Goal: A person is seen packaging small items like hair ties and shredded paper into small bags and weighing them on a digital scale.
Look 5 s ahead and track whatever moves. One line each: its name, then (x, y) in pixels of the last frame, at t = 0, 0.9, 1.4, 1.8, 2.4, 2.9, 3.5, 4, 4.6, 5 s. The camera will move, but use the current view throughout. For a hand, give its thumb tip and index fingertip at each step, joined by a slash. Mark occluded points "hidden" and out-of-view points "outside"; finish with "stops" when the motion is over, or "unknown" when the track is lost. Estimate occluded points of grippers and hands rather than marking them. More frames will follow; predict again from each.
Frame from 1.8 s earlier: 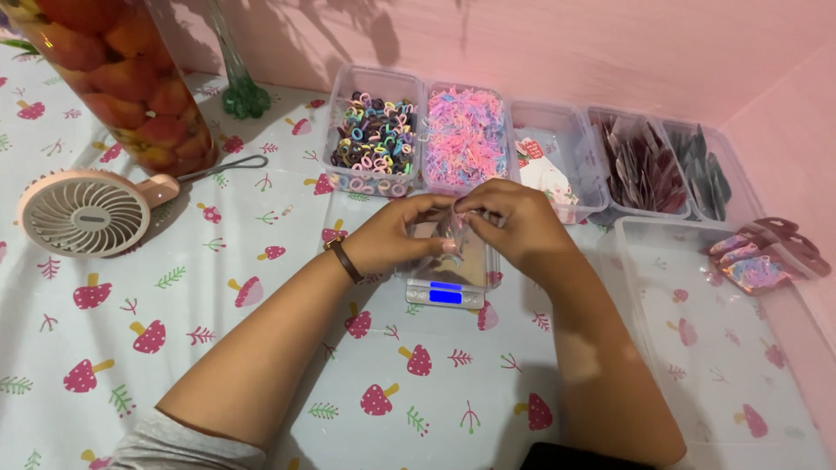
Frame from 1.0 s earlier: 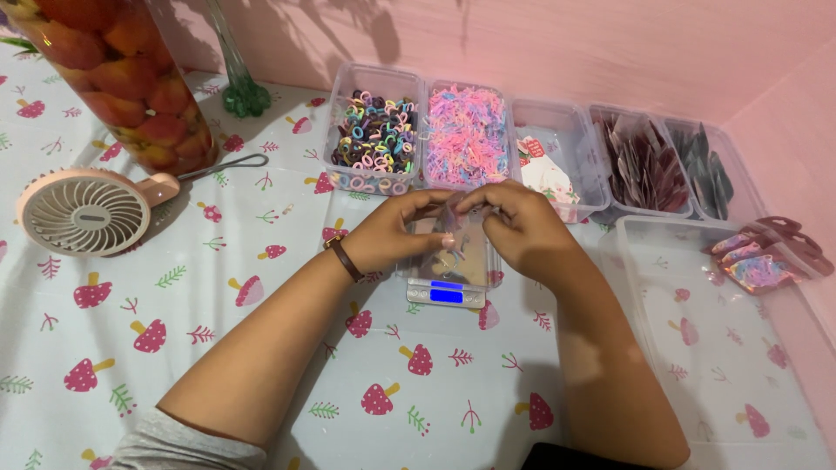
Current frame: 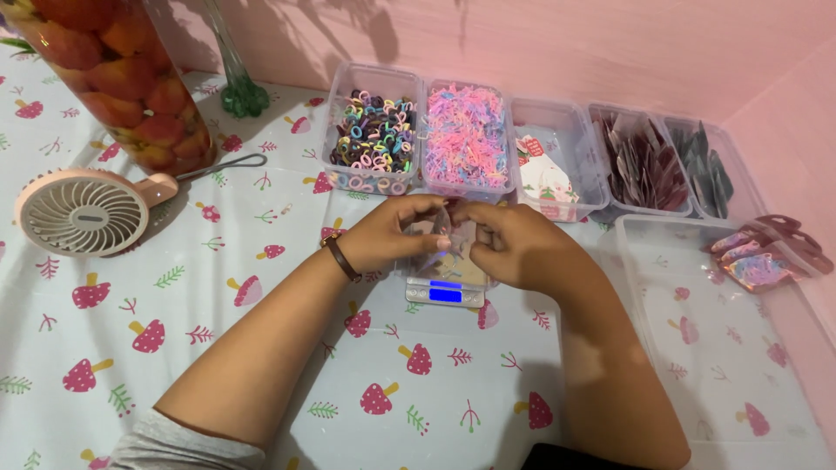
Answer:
pink zip pouch filled with pastel bands: (439, 235) (436, 221) (423, 203) (423, 204) (421, 203) (436, 233) stops
small pinch of pastel elastic bands: (451, 260) (451, 260) (451, 260) (446, 256) (451, 238) (452, 209) hidden hidden hidden hidden
left hand: (446, 243)/(459, 208) (443, 234)/(456, 198) (424, 199)/(433, 173) (423, 198)/(433, 172) (421, 198)/(432, 172) (443, 236)/(457, 201) (441, 239)/(452, 212) stops
right hand: (482, 246)/(459, 229) (489, 218)/(469, 204) (472, 250)/(452, 246) (448, 267)/(436, 252) (450, 247)/(445, 235) (461, 216)/(468, 215) (480, 248)/(460, 233) (477, 250)/(464, 242) (472, 249)/(458, 237) (473, 253)/(468, 250)

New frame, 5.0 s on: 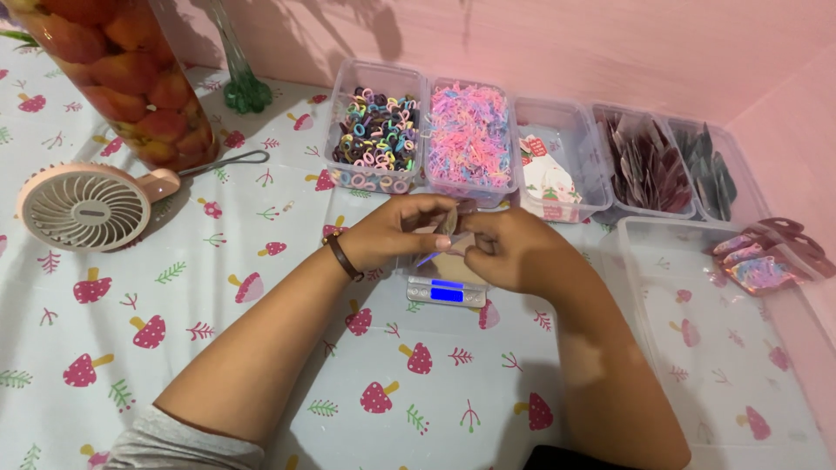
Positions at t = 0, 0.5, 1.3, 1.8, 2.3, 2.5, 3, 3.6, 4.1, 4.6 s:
pink zip pouch filled with pastel bands: (441, 234) (427, 208) (442, 226) (443, 230) (439, 232) (452, 226) (462, 234) (446, 228) stops
left hand: (444, 244)/(460, 212) (429, 210)/(442, 184) (449, 231)/(457, 198) (451, 238)/(464, 205) (447, 227)/(466, 206) (451, 234)/(466, 212) (469, 245)/(484, 222) (453, 215)/(476, 204) (452, 210)/(480, 198) (451, 210)/(478, 197)
right hand: (476, 253)/(471, 250) (474, 229)/(470, 226) (475, 199)/(474, 197) (485, 210)/(463, 215) (478, 253)/(478, 252) (475, 264)/(478, 263) (481, 260)/(481, 267) (486, 251)/(462, 238) (484, 244)/(462, 227) (480, 245)/(461, 229)

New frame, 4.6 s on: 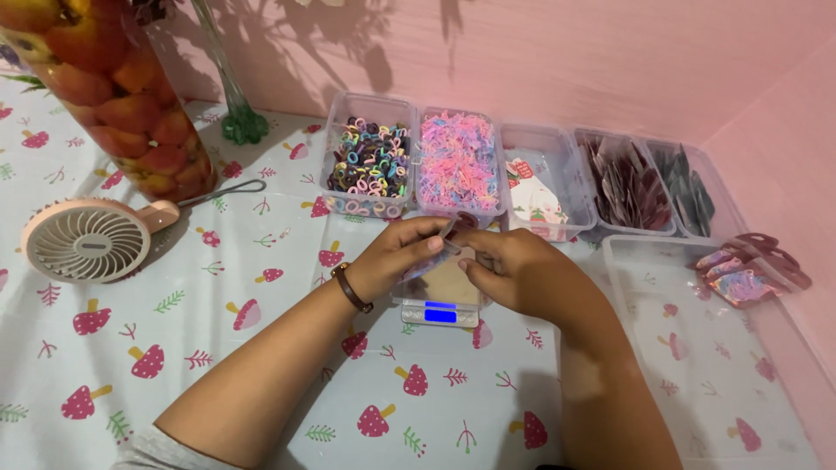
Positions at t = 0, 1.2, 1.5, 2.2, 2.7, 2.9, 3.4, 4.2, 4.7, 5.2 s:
pink zip pouch filled with pastel bands: (435, 251) (435, 255) (440, 245) (447, 242) (460, 214) (507, 173) (752, 258) (755, 297) (745, 291) (750, 290)
left hand: (442, 235)/(468, 221) (436, 235)/(467, 221) (426, 216)/(456, 196) (449, 234)/(443, 219) (413, 209)/(423, 191) (361, 200)/(392, 204) (353, 193)/(389, 213) stops
right hand: (471, 267)/(452, 252) (472, 246)/(458, 236) (463, 240)/(455, 232) (457, 230)/(457, 226) (487, 203)/(488, 197) (551, 171)/(549, 160) (798, 248)/(804, 248) (797, 313)/(791, 313) (792, 307)/(792, 293) (803, 307)/(811, 282)

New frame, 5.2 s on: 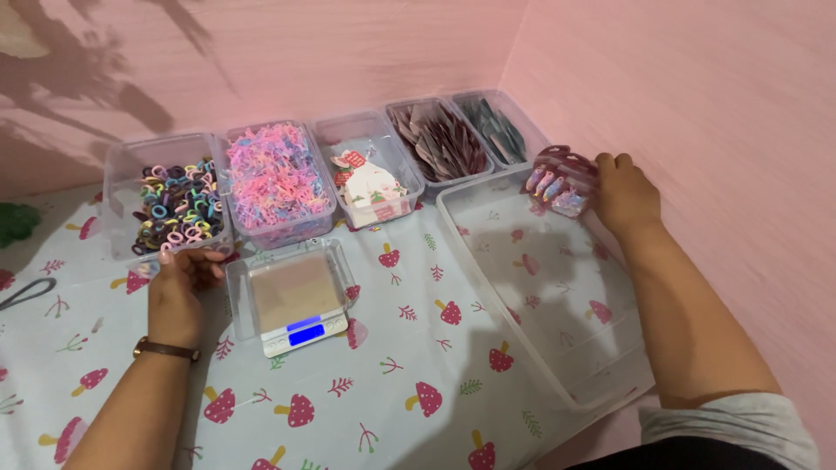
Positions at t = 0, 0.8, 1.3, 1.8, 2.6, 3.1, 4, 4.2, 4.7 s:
pink holographic zip pouch: hidden hidden hidden hidden (465, 143) (358, 130) (249, 307) (241, 287) (247, 282)
left hand: (161, 251)/(220, 259) (163, 252)/(224, 258) (169, 249)/(226, 256) (176, 252)/(229, 258) (177, 250)/(230, 258) (160, 241)/(216, 247) (243, 275)/(302, 267) (241, 270)/(293, 247) (257, 263)/(276, 264)
right hand: (601, 191)/(601, 169) (602, 191)/(609, 176) (565, 164)/(574, 146) (454, 170)/(464, 168) (485, 131)/(489, 124) (398, 103)/(399, 89) (219, 267)/(217, 255) (245, 226)/(238, 229) (263, 264)/(276, 279)

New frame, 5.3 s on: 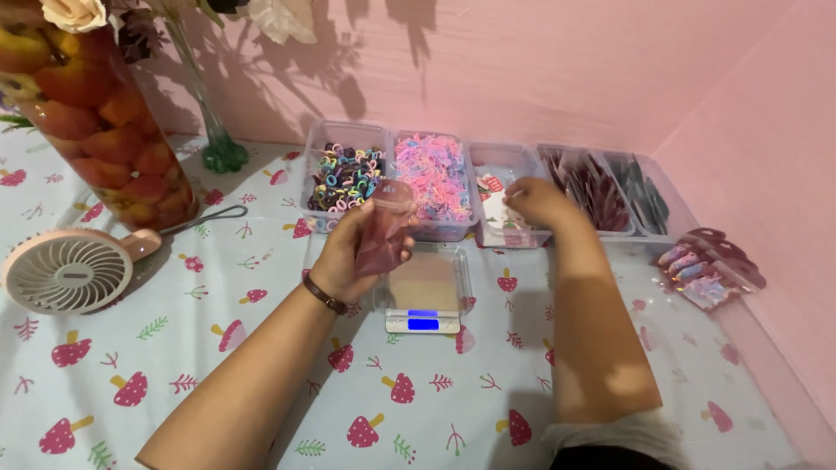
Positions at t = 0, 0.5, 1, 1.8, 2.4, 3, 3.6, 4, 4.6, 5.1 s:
pink holographic zip pouch: (384, 230) (380, 233) (379, 231) (377, 230) (378, 229) (377, 228) (375, 228) (380, 232) (396, 246) (402, 259)
small floral thank-you card: hidden hidden hidden hidden hidden hidden (507, 192) (512, 170) (419, 205) (412, 237)
left hand: (370, 201)/(405, 208) (365, 204)/(402, 212) (364, 200)/(403, 209) (362, 199)/(403, 208) (361, 200)/(406, 207) (360, 197)/(404, 206) (358, 198)/(403, 207) (364, 199)/(405, 211) (394, 215)/(424, 226) (404, 221)/(435, 236)
right hand: (508, 204)/(506, 200) (495, 213)/(495, 198) (487, 222)/(487, 193) (493, 201)/(491, 180) (519, 192)/(501, 174) (485, 216)/(496, 201) (506, 185)/(504, 181) (525, 164)/(522, 153) (441, 197)/(430, 156) (429, 221)/(416, 208)

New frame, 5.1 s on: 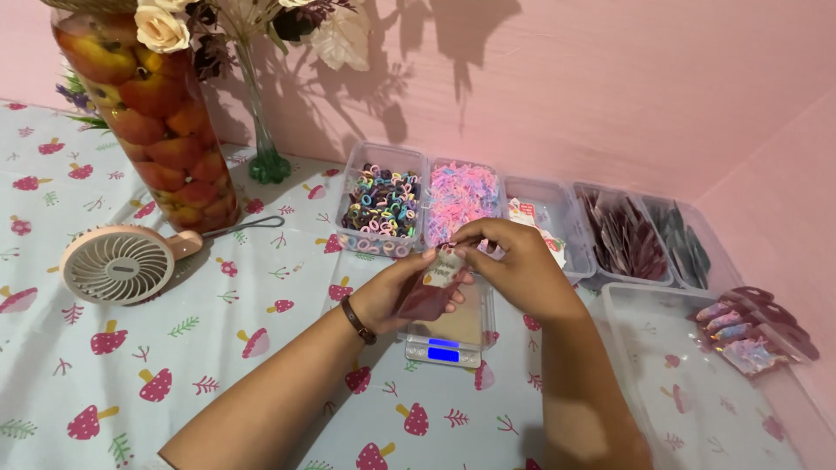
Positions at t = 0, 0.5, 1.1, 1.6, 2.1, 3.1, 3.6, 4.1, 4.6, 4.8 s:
pink holographic zip pouch: (431, 287) (432, 269) (397, 246) (394, 242) stops
small floral thank-you card: (444, 268) (432, 273) (395, 253) (391, 250) stops
left hand: (437, 250)/(466, 267) (434, 238)/(456, 255) (376, 213)/(422, 222) (369, 211)/(419, 218) stops
right hand: (462, 253)/(451, 240) (477, 261)/(445, 222) (492, 234)/(475, 231) (497, 240)/(490, 221) (476, 237)/(475, 220) (484, 214)/(482, 201) (488, 214)/(483, 203) (488, 216)/(485, 208) (490, 204)/(486, 194) (490, 218)/(485, 203)

